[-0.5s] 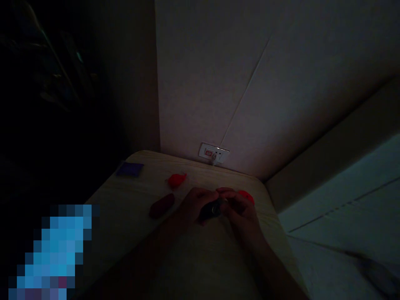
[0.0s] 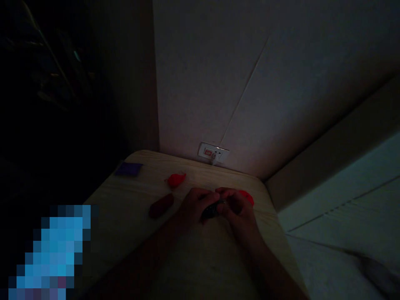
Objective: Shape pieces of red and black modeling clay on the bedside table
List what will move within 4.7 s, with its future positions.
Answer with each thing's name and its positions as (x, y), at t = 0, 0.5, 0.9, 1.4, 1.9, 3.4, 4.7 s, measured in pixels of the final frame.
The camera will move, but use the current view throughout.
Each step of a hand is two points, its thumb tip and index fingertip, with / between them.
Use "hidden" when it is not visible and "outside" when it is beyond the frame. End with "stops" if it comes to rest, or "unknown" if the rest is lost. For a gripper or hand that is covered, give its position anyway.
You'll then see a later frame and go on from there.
left hand: (220, 192)/(217, 206) (221, 196)/(214, 210) (221, 195)/(215, 210) (219, 191)/(216, 204) (218, 189)/(216, 202) (215, 187)/(212, 197) (221, 194)/(215, 203)
right hand: (218, 206)/(223, 200) (221, 199)/(221, 204) (222, 198)/(222, 205) (226, 197)/(224, 199) (228, 198)/(224, 196) (220, 202)/(219, 195) (222, 203)/(225, 205)

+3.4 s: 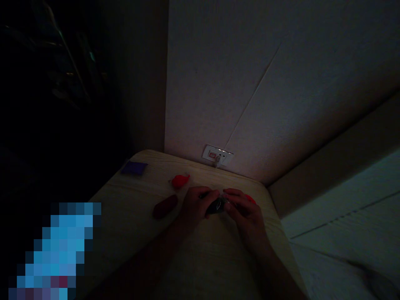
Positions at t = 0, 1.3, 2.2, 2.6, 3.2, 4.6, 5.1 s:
left hand: (219, 190)/(216, 200) (225, 197)/(220, 206) (226, 198)/(221, 206) (225, 199)/(220, 206) (222, 191)/(217, 201) (226, 200)/(224, 195) (225, 198)/(224, 197)
right hand: (225, 206)/(224, 198) (226, 207)/(229, 209) (228, 204)/(230, 207) (225, 206)/(233, 212) (225, 207)/(226, 199) (229, 197)/(227, 198) (232, 198)/(230, 195)

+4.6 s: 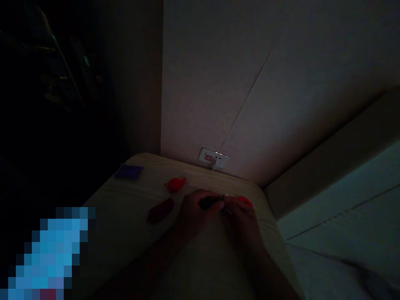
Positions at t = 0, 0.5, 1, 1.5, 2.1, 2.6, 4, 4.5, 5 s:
black clay in clear plastic wrapper: (211, 202) (211, 202) (214, 204) (216, 206) (213, 210) (220, 209) (214, 204) (217, 210) (220, 206)
left hand: (222, 203)/(220, 198) (221, 201)/(220, 199) (226, 208)/(222, 204) (215, 190)/(216, 203) (215, 189)/(213, 204) (228, 220)/(224, 200) (219, 202)/(215, 213) (218, 196)/(216, 221) (220, 197)/(217, 217)
right hand: (225, 200)/(223, 200) (228, 200)/(226, 198) (230, 199)/(224, 195) (227, 205)/(221, 197) (219, 214)/(218, 205) (227, 197)/(224, 199) (227, 201)/(225, 200) (225, 204)/(224, 199) (229, 198)/(226, 200)

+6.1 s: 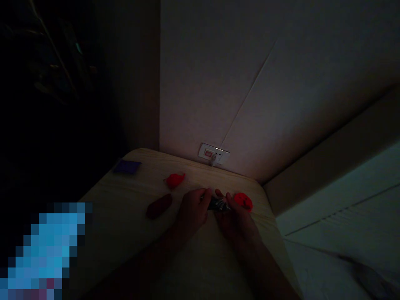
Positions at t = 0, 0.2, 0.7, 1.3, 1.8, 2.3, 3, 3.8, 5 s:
black clay in clear plastic wrapper: (217, 203) (212, 198) (208, 200) (210, 189) (216, 197) (220, 197) (215, 195) (218, 190) (213, 190)
left hand: (212, 188)/(211, 205) (207, 183)/(207, 199) (208, 184)/(211, 194) (203, 180)/(206, 184) (210, 190)/(207, 193) (211, 185)/(208, 191) (209, 184)/(204, 186) (211, 187)/(206, 196) unknown
right hand: (226, 192)/(222, 194) (222, 200)/(219, 193) (218, 209)/(212, 198) (214, 209)/(216, 184) (229, 199)/(224, 194) (237, 193)/(229, 196) unknown

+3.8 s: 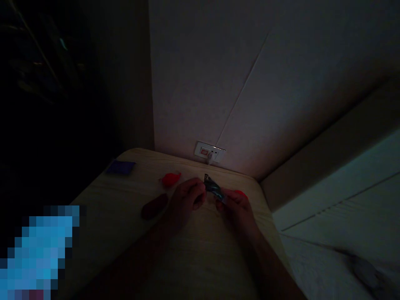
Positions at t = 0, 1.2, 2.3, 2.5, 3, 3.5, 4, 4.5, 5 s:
black clay in clear plastic wrapper: (214, 188) (209, 188) (211, 196) (210, 197) (205, 196) (205, 200) (213, 193) stops
right hand: (220, 196)/(216, 192) (222, 189)/(216, 197) (212, 203)/(218, 192) (210, 204)/(216, 196) (207, 207)/(210, 196) (206, 213)/(206, 195) (214, 200)/(213, 189) (216, 197)/(215, 188) (223, 191)/(217, 187)

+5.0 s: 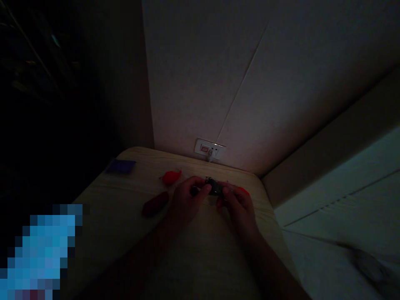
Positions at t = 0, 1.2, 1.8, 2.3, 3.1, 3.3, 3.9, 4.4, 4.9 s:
black clay in clear plastic wrapper: (214, 187) (207, 185) (204, 192) (208, 189) (213, 184) (212, 184) (212, 183) (212, 196) (212, 197)
left hand: (209, 184)/(207, 186) (199, 180)/(194, 174) (195, 183)/(197, 173) (203, 180)/(200, 170) (211, 184)/(202, 190) (207, 183)/(198, 190) (210, 182)/(201, 191) (218, 205)/(220, 185) (221, 202)/(221, 189)
right hand: (224, 188)/(218, 185) (222, 195)/(214, 185) (210, 206)/(207, 204) (218, 192)/(212, 199) (222, 192)/(218, 190) (223, 191)/(218, 191) (220, 193)/(219, 189) (224, 201)/(224, 193) (223, 203)/(218, 198)

